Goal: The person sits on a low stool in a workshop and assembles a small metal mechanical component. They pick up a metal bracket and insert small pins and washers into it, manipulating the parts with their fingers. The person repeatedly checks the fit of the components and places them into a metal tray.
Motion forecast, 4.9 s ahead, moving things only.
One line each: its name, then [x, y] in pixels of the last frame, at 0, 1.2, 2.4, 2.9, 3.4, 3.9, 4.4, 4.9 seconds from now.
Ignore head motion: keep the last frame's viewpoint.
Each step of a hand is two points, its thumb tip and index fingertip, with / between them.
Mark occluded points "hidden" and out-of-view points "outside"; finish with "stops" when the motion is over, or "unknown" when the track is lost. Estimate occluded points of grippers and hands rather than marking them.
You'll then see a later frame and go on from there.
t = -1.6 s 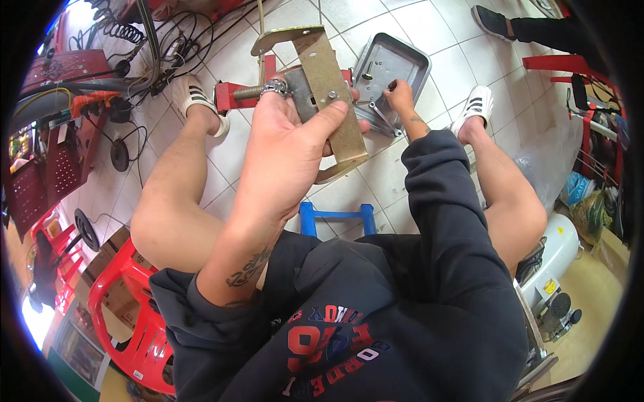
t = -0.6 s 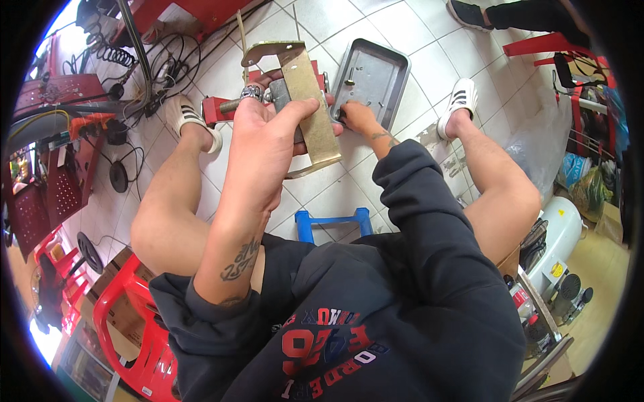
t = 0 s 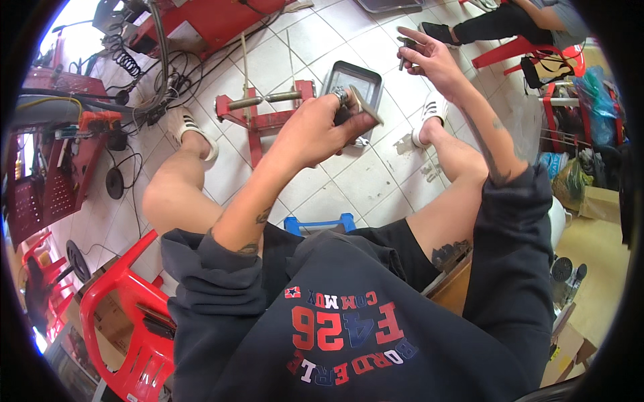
brass-coloured metal bracket assembly: [360, 107] [369, 137] [369, 136] [369, 140] [373, 148] [366, 148] [364, 152] [360, 146]
long threaded bolt with flat metal head: [406, 52] [404, 107] [399, 116] [398, 118] [394, 126] [376, 131] [379, 133] [388, 130]
left hand: [370, 116]/[351, 119] [376, 150]/[377, 131] [358, 150]/[355, 133] [356, 154]/[356, 136] [374, 163]/[370, 147] [358, 160]/[357, 146] [360, 165]/[352, 145] [361, 161]/[348, 149]
right hand: [401, 50]/[397, 33] [410, 104]/[410, 71] [389, 125]/[387, 111] [387, 126]/[384, 115] [390, 132]/[389, 122] [381, 135]/[383, 125] [381, 143]/[384, 133] [382, 143]/[367, 104]

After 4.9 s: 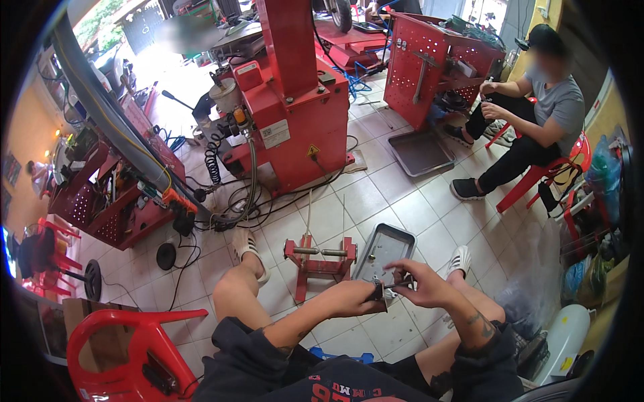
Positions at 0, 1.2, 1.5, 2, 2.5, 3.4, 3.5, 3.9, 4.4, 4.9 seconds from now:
brass-coloured metal bracket assembly: [381, 295] [371, 305] stops
long threaded bolt with flat metal head: [399, 284] [393, 267] [402, 268] [398, 267] [390, 265] stops
left hand: [380, 306]/[373, 297] [388, 298]/[388, 293] [391, 296]/[388, 295] [392, 298]/[390, 298] [391, 295]/[389, 291] stops
right hand: [395, 293]/[387, 267] [388, 279]/[381, 263] [391, 274]/[385, 263] [392, 275]/[383, 262] [392, 269]/[382, 258] [391, 266]/[386, 242] [391, 267]/[388, 240] [387, 270]/[388, 238] [388, 271]/[389, 237] [394, 268]/[397, 235]

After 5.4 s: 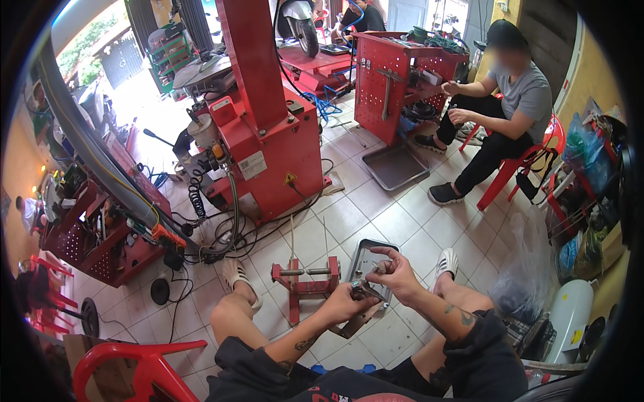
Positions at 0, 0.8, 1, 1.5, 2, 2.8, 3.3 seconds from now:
brass-coloured metal bracket assembly: [358, 315] [354, 296] [356, 293] stops
long threaded bolt with flat metal head: [374, 272] [357, 274] [355, 272] [357, 274] [360, 271] stops
left hand: [376, 299]/[375, 298] [354, 276]/[348, 276] [351, 274]/[344, 272] [346, 272]/[344, 272] [348, 272]/[346, 273] [351, 272]/[348, 269] [353, 271]/[349, 268]
right hand: [368, 278]/[370, 248] [362, 281]/[359, 277] [362, 279]/[360, 275] [364, 280]/[362, 269] [367, 275]/[367, 271] stops

